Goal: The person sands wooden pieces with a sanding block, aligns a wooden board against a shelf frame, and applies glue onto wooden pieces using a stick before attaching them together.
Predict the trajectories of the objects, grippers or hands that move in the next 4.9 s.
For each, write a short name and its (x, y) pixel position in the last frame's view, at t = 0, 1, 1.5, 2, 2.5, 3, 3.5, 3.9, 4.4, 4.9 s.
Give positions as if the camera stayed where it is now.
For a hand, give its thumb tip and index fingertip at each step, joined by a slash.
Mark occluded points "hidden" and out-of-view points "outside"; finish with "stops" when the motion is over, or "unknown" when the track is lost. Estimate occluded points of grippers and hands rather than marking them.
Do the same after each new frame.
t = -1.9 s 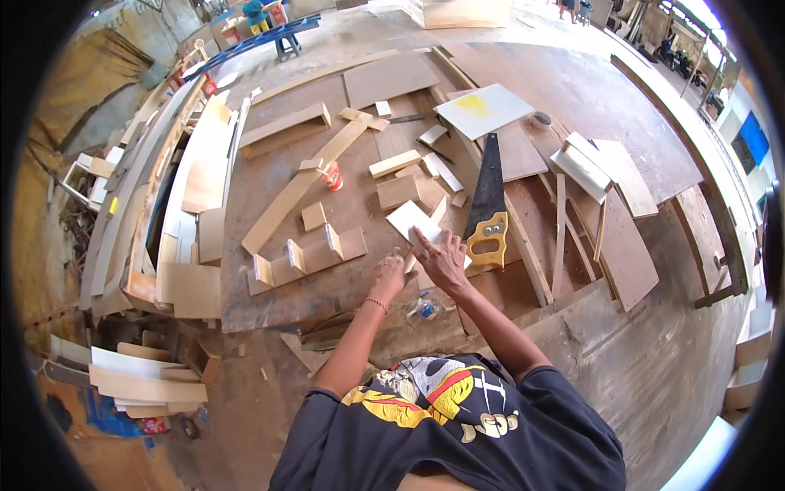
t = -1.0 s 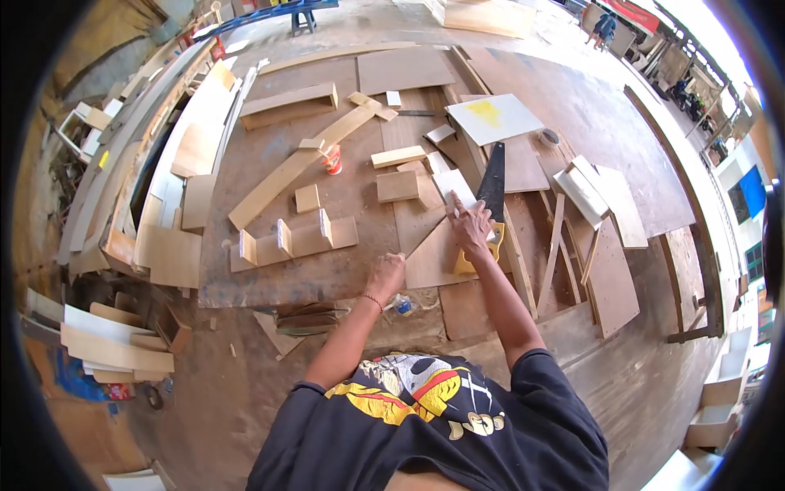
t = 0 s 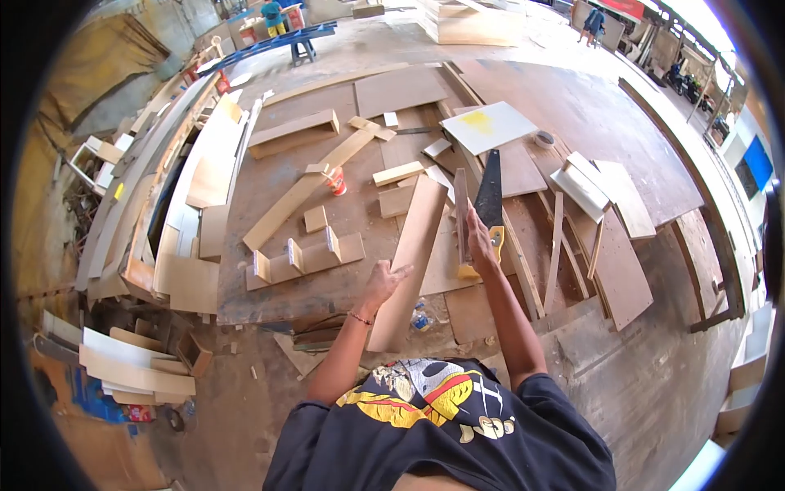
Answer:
white-backed sanding block: (464, 214) (416, 212) (417, 202) (436, 194) (432, 193) (466, 196) (485, 181) (458, 154) (450, 194) (461, 302)
long thin plywood board: (410, 260) (397, 262) (386, 257) (389, 257) (392, 259) (400, 265) (411, 251) (401, 228) (404, 254) (436, 322)
left hand: (410, 270)/(396, 277) (414, 274)/(395, 242) (403, 284)/(376, 242) (401, 293)/(379, 249) (401, 295)/(382, 255) (412, 299)/(397, 251) (414, 289)/(411, 239) (400, 236)/(382, 203) (409, 259)/(422, 231) (431, 335)/(463, 299)
right hand: (472, 209)/(465, 201) (422, 217)/(408, 210) (410, 235)/(420, 205) (434, 205)/(448, 179) (425, 212)/(437, 186) (457, 210)/(475, 188) (469, 194)/(480, 182) (436, 195)/(450, 164) (419, 225)/(462, 196) (429, 336)/(461, 315)

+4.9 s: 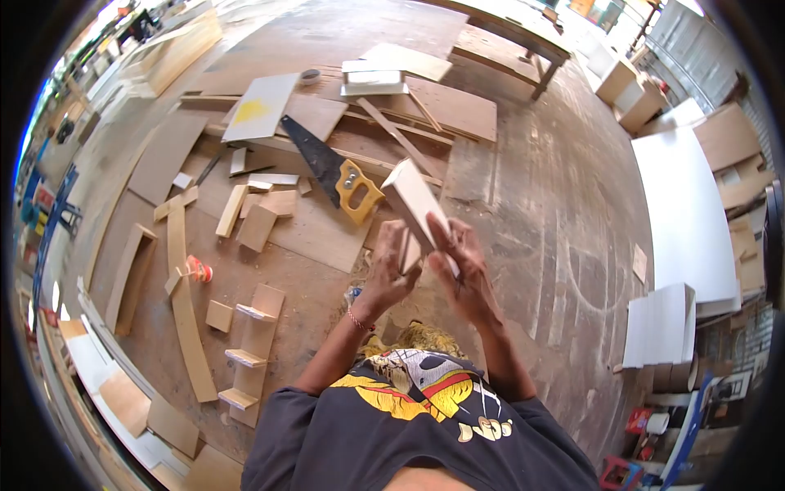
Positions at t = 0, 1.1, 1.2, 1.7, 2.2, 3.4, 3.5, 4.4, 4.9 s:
white-backed sanding block: (420, 211) (518, 305) (519, 287) (520, 285) (519, 309) (537, 296) (537, 279) (539, 266) (529, 292)
long thin plywood board: (407, 254) (452, 353) (459, 354) (472, 358) (456, 360) (470, 358) (482, 353) (489, 344) (449, 343)
left hand: (414, 266)/(406, 217) (492, 324)/(502, 295) (498, 334)/(504, 299) (506, 341)/(509, 305) (494, 334)/(499, 300) (510, 323)/(513, 290) (519, 332)/(523, 296) (524, 322)/(523, 288) (503, 317)/(499, 293)
right hand: (430, 257)/(430, 218) (532, 333)/(523, 306) (532, 313)/(522, 286) (531, 307)/(522, 281) (533, 331)/(525, 306) (548, 320)/(545, 294) (544, 307)/(542, 281) (545, 281)/(536, 259) (530, 314)/(525, 292)

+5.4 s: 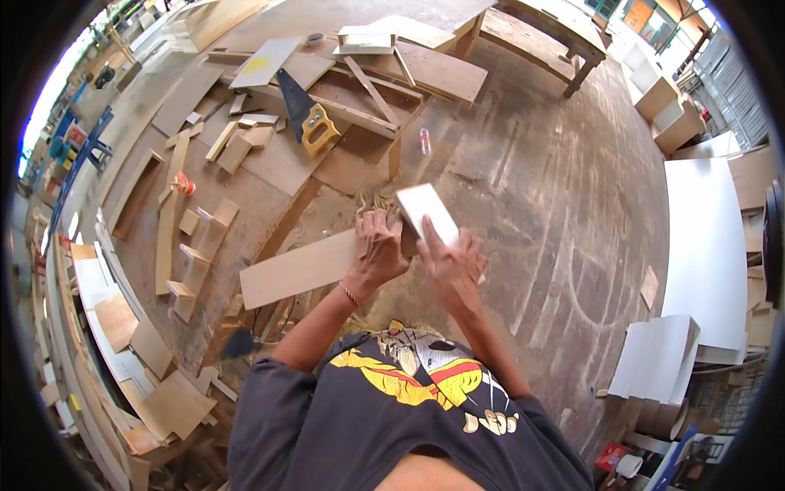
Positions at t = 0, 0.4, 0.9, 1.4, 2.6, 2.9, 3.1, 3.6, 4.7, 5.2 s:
white-backed sanding block: (433, 225) (430, 222) (431, 211) (421, 207) (445, 180) (446, 175) (461, 162) (478, 131) (328, 82) (303, 80)
long thin plywood board: (334, 260) (328, 261) (339, 263) (345, 256) (421, 201) (410, 226) (418, 225) (405, 222) (293, 198) (271, 193)
left hand: (406, 251)/(399, 217) (401, 255)/(398, 215) (405, 258)/(403, 217) (402, 254)/(401, 208) (428, 220)/(412, 173) (425, 232)/(409, 174) (425, 241)/(392, 187) (413, 201)/(410, 211) (297, 161)/(311, 183) (273, 164)/(286, 185)
right hand: (421, 245)/(427, 217) (419, 241)/(425, 216) (423, 224)/(430, 201) (428, 229)/(430, 207) (426, 198)/(437, 172) (431, 192)/(432, 169) (448, 174)/(448, 158) (488, 120)/(485, 108) (316, 110)/(322, 82) (292, 107)/(298, 80)

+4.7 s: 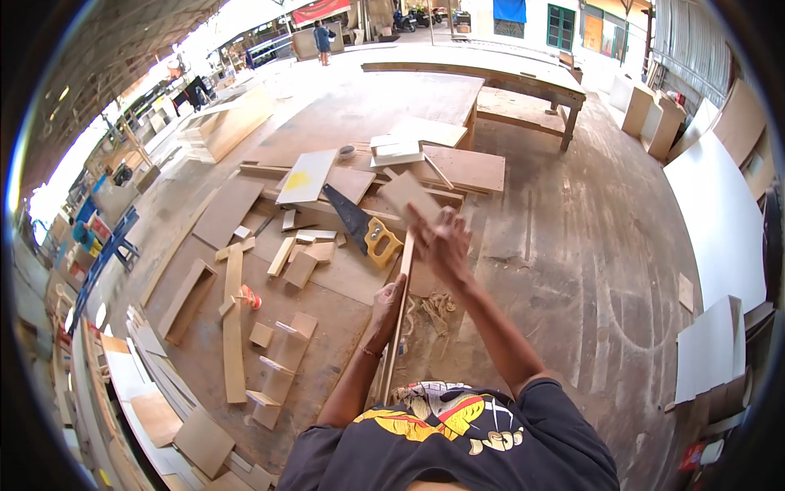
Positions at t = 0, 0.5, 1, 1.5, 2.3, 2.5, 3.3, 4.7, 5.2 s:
white-backed sanding block: (417, 206) (393, 205) (391, 202) (422, 227) (396, 252) (396, 260) (367, 252) (378, 219) (353, 246)
long thin plywood board: (399, 307) (372, 305) (369, 306) (359, 281) (351, 287) (360, 285) (368, 299) (358, 302) (357, 291)
left hand: (402, 276)/(410, 292) (373, 279)/(382, 296) (376, 279)/(373, 303) (350, 259)/(373, 277) (344, 263)/(357, 283) (350, 264)/(367, 281) (368, 267)/(369, 288) (362, 275)/(364, 297) (359, 263)/(360, 283)
right hand: (411, 230)/(412, 206) (386, 229)/(388, 205) (385, 226)/(390, 201) (441, 216)/(428, 220) (400, 256)/(406, 238) (406, 255)/(402, 249) (380, 275)/(383, 237) (391, 241)/(386, 206) (369, 260)/(362, 224)

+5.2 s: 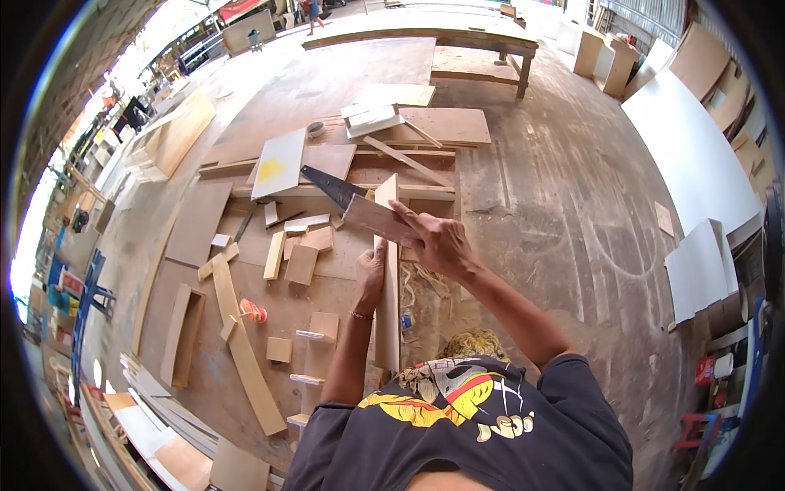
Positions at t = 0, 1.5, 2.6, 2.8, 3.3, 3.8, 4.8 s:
white-backed sanding block: (386, 222) (397, 190) (377, 264) (377, 240) (381, 313) (385, 260) (407, 241)
long thin plywood board: (388, 273) (398, 287) (391, 284) (390, 277) (387, 276) (395, 285) (409, 317)
left hand: (384, 241)/(388, 263) (396, 247)/(402, 273) (404, 260)/(395, 251) (385, 243)/(397, 254) (380, 244)/(390, 270) (384, 245)/(398, 253) (405, 285)/(420, 298)
right hand: (406, 234)/(396, 194) (416, 212)/(403, 173) (404, 273)/(387, 239) (406, 252)/(391, 220) (413, 326)/(387, 293) (414, 272)/(393, 241) (424, 261)/(418, 219)

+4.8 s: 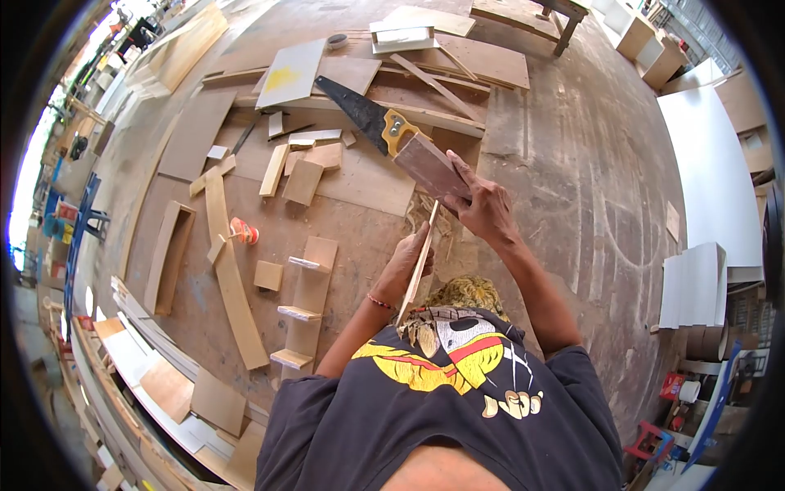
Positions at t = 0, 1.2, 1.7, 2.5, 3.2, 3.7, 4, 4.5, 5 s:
white-backed sanding block: (434, 173) (414, 157) (407, 167) (416, 211) (419, 165) (417, 167) (404, 198) (417, 163) (420, 154)
long thin plywood board: (420, 260) (420, 232) (434, 241) (395, 193) (407, 204) (407, 202) (390, 192) (405, 205) (407, 202)
left hand: (421, 223)/(435, 240) (415, 229)/(436, 230) (418, 221)/(448, 228) (389, 188)/(395, 185) (398, 187)/(405, 188) (398, 183)/(408, 186) (374, 179)/(387, 176) (397, 191)/(408, 192) (397, 186)/(409, 190)
right hand: (450, 200)/(452, 151) (436, 185)/(435, 140) (435, 189)/(424, 148) (442, 226)/(426, 180) (438, 192)/(435, 142) (435, 189)/(437, 140) (430, 222)/(427, 169) (432, 185)/(440, 137) (435, 185)/(445, 136)

